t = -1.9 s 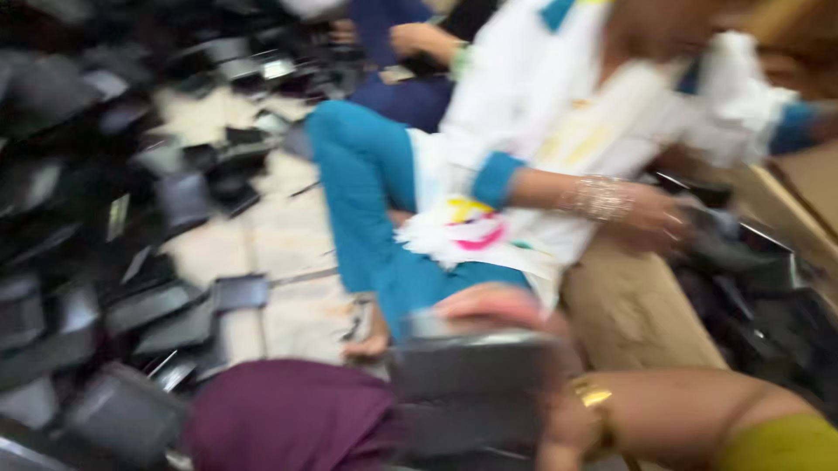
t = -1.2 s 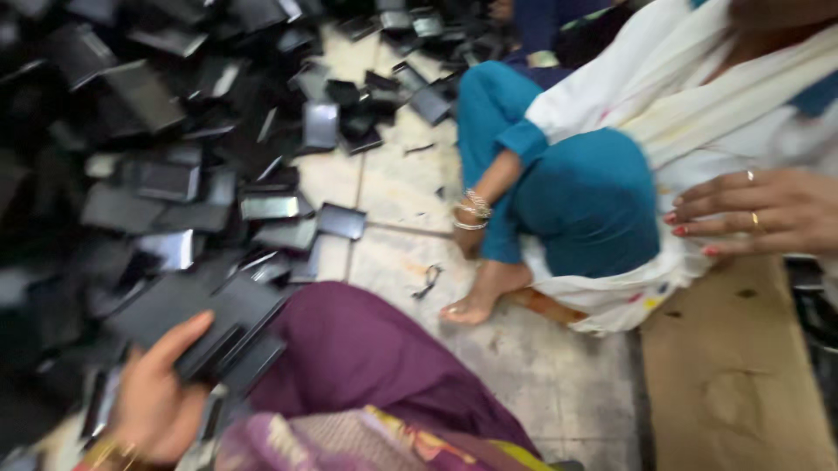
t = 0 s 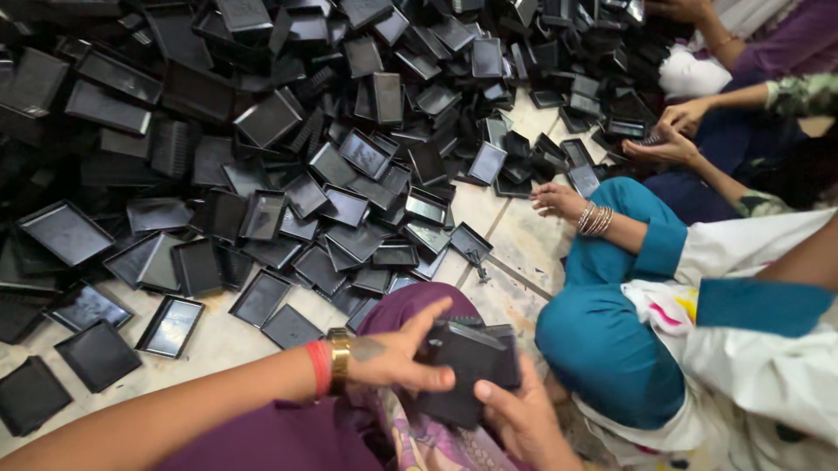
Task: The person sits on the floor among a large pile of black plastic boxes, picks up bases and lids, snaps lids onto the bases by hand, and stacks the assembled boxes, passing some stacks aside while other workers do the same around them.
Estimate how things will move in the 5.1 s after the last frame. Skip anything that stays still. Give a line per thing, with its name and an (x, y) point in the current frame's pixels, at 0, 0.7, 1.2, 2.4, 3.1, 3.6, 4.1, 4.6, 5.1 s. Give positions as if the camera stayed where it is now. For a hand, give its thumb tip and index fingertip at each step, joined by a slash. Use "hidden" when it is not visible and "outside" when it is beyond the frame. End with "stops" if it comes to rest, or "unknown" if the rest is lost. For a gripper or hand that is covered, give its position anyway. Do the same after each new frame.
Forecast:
stack of black plastic boxes: hidden hidden hidden (347, 372) (322, 308) (319, 318) (313, 328) (302, 343) (310, 342)
black plastic box: hidden hidden hidden (331, 400) (254, 341) (251, 315) hidden hidden hidden
left hand: (445, 376)/(439, 297) (386, 303)/(372, 280) (337, 277)/(317, 258) (330, 424)/(316, 403) (254, 326)/(257, 325) (254, 298)/(202, 307) (312, 320)/(270, 320) (298, 331)/(282, 321) (307, 334)/(282, 322)
right hand: (490, 386)/(499, 343) (575, 172)/(576, 124) (469, 431)/(457, 389) (367, 379)/(339, 348) (323, 296)/(325, 302) (314, 313)/(317, 312) (310, 309)/(298, 330) (308, 316)/(292, 334) (312, 311)/(296, 328)

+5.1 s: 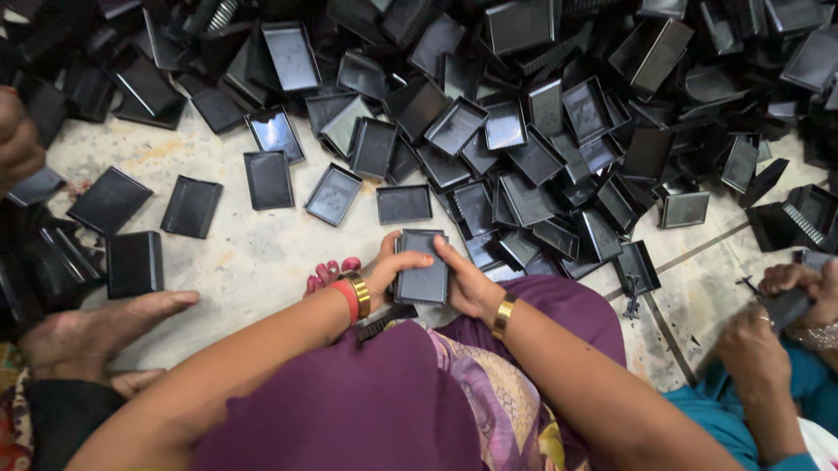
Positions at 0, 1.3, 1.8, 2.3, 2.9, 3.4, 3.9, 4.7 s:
stack of black plastic boxes: (422, 267) (716, 441) hidden hidden hidden hidden hidden hidden
left hand: (427, 260)/(403, 232) (366, 334)/(384, 288) unknown
right hand: (441, 240)/(414, 246) outside/(785, 409) outside outside outside outside (429, 453)/(429, 448) (492, 80)/(533, 17)

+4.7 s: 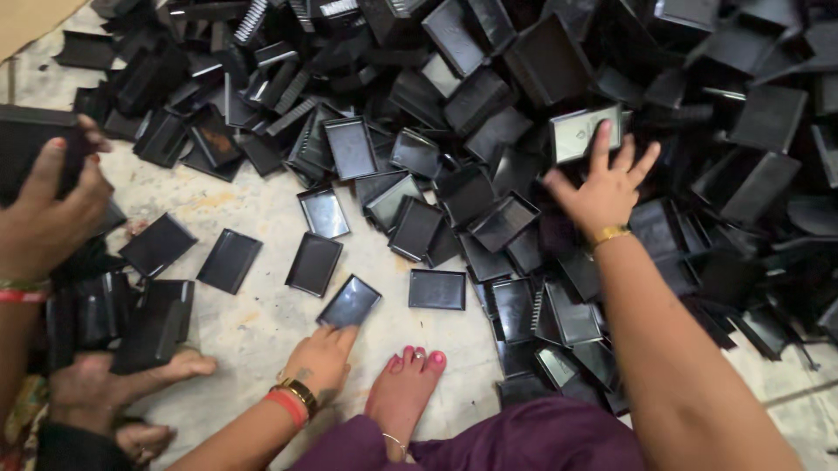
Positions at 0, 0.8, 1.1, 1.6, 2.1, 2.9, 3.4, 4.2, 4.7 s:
black ribbed plastic box: hidden (438, 329) (460, 329) (455, 339) (455, 339) (455, 339) (455, 339) (455, 339) hidden
black ribbed plastic box: hidden hidden hidden (515, 302) (506, 285) (448, 337) (441, 442) stops
black plastic lid: hidden hidden hidden hidden (457, 259) (428, 314) hidden hidden hidden
black ribbed plastic box: hidden hidden hidden hidden hidden hidden (503, 332) (508, 326) (490, 320)
black plastic lid: hidden hidden hidden hidden hidden hidden hidden (435, 273) (452, 333)
left hand: (345, 369)/(352, 326) (425, 364)/(417, 344) (457, 294)/(459, 290) (488, 293)/(490, 267) (452, 260)/(426, 234) (449, 334)/(416, 298) (423, 319)/(415, 311) (452, 289)/(430, 247) (454, 319)/(460, 315)
right hand: (547, 179)/(603, 124) (432, 377)/(456, 303) (474, 333)/(491, 301) (511, 322)/(561, 286) (497, 305)/(536, 267) (455, 363)/(458, 310) (483, 321)/(490, 303) (486, 332)/(520, 295) (488, 345)/(490, 279)

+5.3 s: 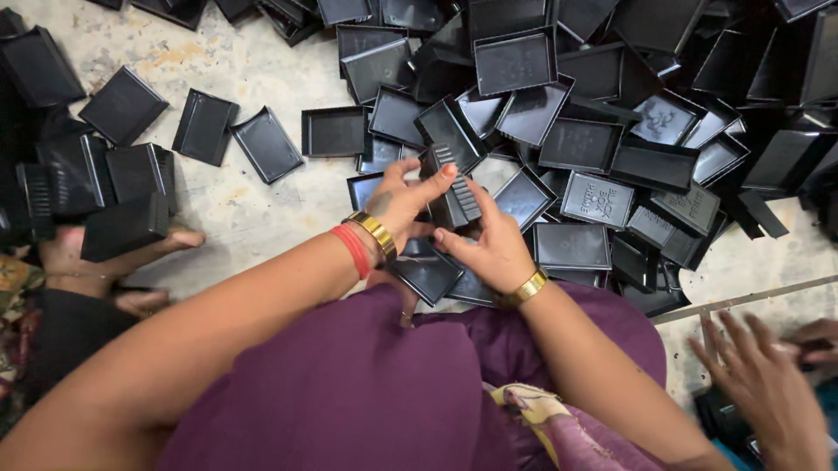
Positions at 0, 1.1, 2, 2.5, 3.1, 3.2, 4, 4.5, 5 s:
black ribbed plastic box: (452, 190) (448, 196) (461, 203) (436, 267) (430, 308) stops
black plastic lid: hidden hidden hidden hidden (338, 140) (346, 148) (367, 127) hidden hidden
black ribbed box base: hidden hidden hidden hidden (507, 126) (532, 128) hidden hidden hidden
black ribbed plastic box: hidden hidden hidden hidden hidden hidden (472, 173) (477, 160) (490, 149)
black plastic lid: hidden hidden hidden hidden hidden hidden hidden (373, 173) (395, 134)
left hand: (444, 168)/(432, 170) (436, 224)/(431, 175) (453, 192)/(427, 151) (427, 219)/(418, 230) (315, 125)/(319, 128) (328, 142)/(333, 142) (347, 120)/(342, 115) (378, 158)/(354, 123) (400, 162)/(372, 117)
right hand: (444, 235)/(459, 183) (469, 201)/(461, 182) (472, 198)/(468, 159) (502, 185)/(477, 185) (532, 143)/(550, 135) (544, 145)/(604, 123) (461, 204)/(493, 164) (473, 180)/(502, 162) (498, 171)/(503, 144)

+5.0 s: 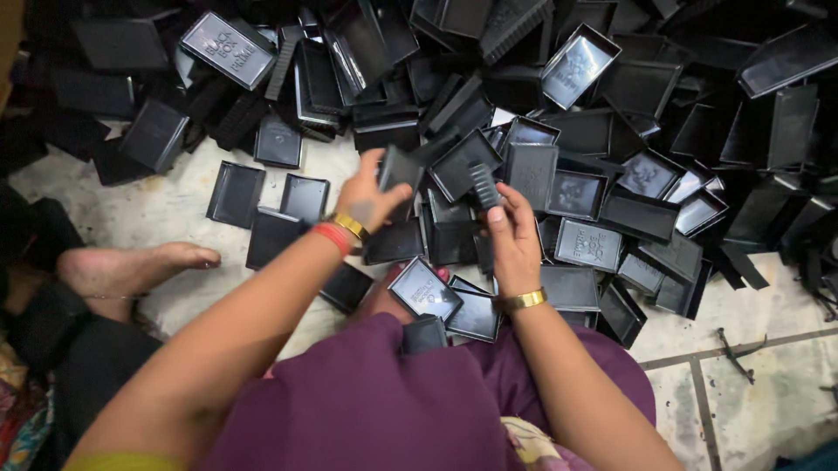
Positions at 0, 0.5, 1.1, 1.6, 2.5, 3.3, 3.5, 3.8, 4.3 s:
black ribbed plastic box: (486, 190) (477, 190) (445, 217) (457, 296) stops
black plastic lid: (399, 173) (383, 180) (423, 212) hidden hidden hidden hidden hidden hidden
black ribbed plastic box: (344, 287) (344, 287) (344, 287) (353, 290) (445, 239) (482, 217) (500, 205) (467, 204) (445, 216)
black plastic lid: hidden hidden hidden hidden hidden (360, 185) (344, 193) (347, 188) (424, 208)
left hand: (402, 198)/(380, 156) (395, 203)/(373, 157) (435, 215)/(411, 188) (342, 284)/(359, 262) (433, 256)/(411, 268) (349, 202)/(346, 201) (330, 186)/(312, 175) (360, 205)/(327, 170) (444, 228)/(414, 182)
right hand: (493, 210)/(498, 187) (489, 211)/(486, 185) (437, 264)/(450, 218) (473, 234)/(466, 236) (471, 251)/(449, 217) (515, 205)/(480, 196) (533, 198)/(491, 192) (495, 213)/(474, 198) (448, 256)/(451, 211)

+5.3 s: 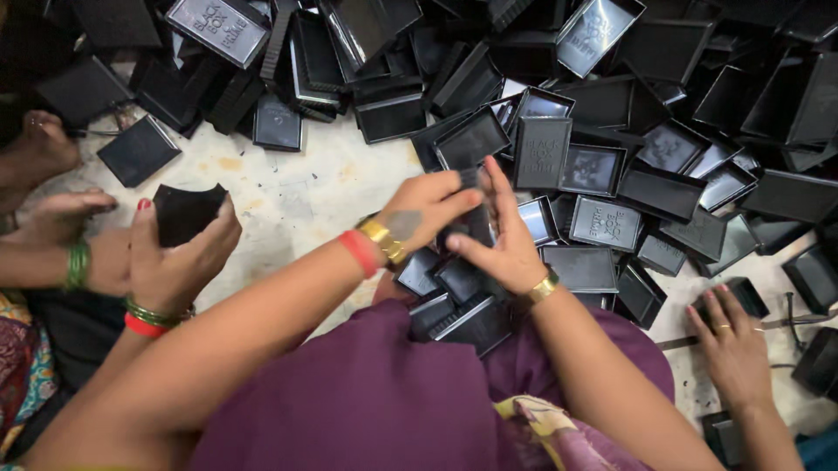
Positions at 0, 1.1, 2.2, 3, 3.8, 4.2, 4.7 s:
black ribbed plastic box: (471, 220) (470, 320) (470, 320) (470, 320) (470, 320) (470, 320) hidden
black ribbed plastic box: hidden (500, 182) (504, 360) stops
black ribbed plastic box: (399, 222) (399, 222) (400, 228) (515, 198) (487, 198) (457, 211) (464, 299)
black plastic lid: hidden hidden hidden (381, 104) (467, 204) hidden hidden
left hand: (459, 191)/(443, 196) (396, 194)/(381, 133) (373, 217)/(374, 204) (404, 152)/(392, 137) (476, 207)/(463, 172) (454, 185)/(432, 188) (421, 176)/(418, 165)
right hand: (460, 238)/(491, 168) (515, 191)/(505, 160) (502, 198)/(495, 199) (551, 188)/(500, 177) (500, 198)/(482, 168) (480, 224)/(473, 210) (512, 184)/(527, 165)

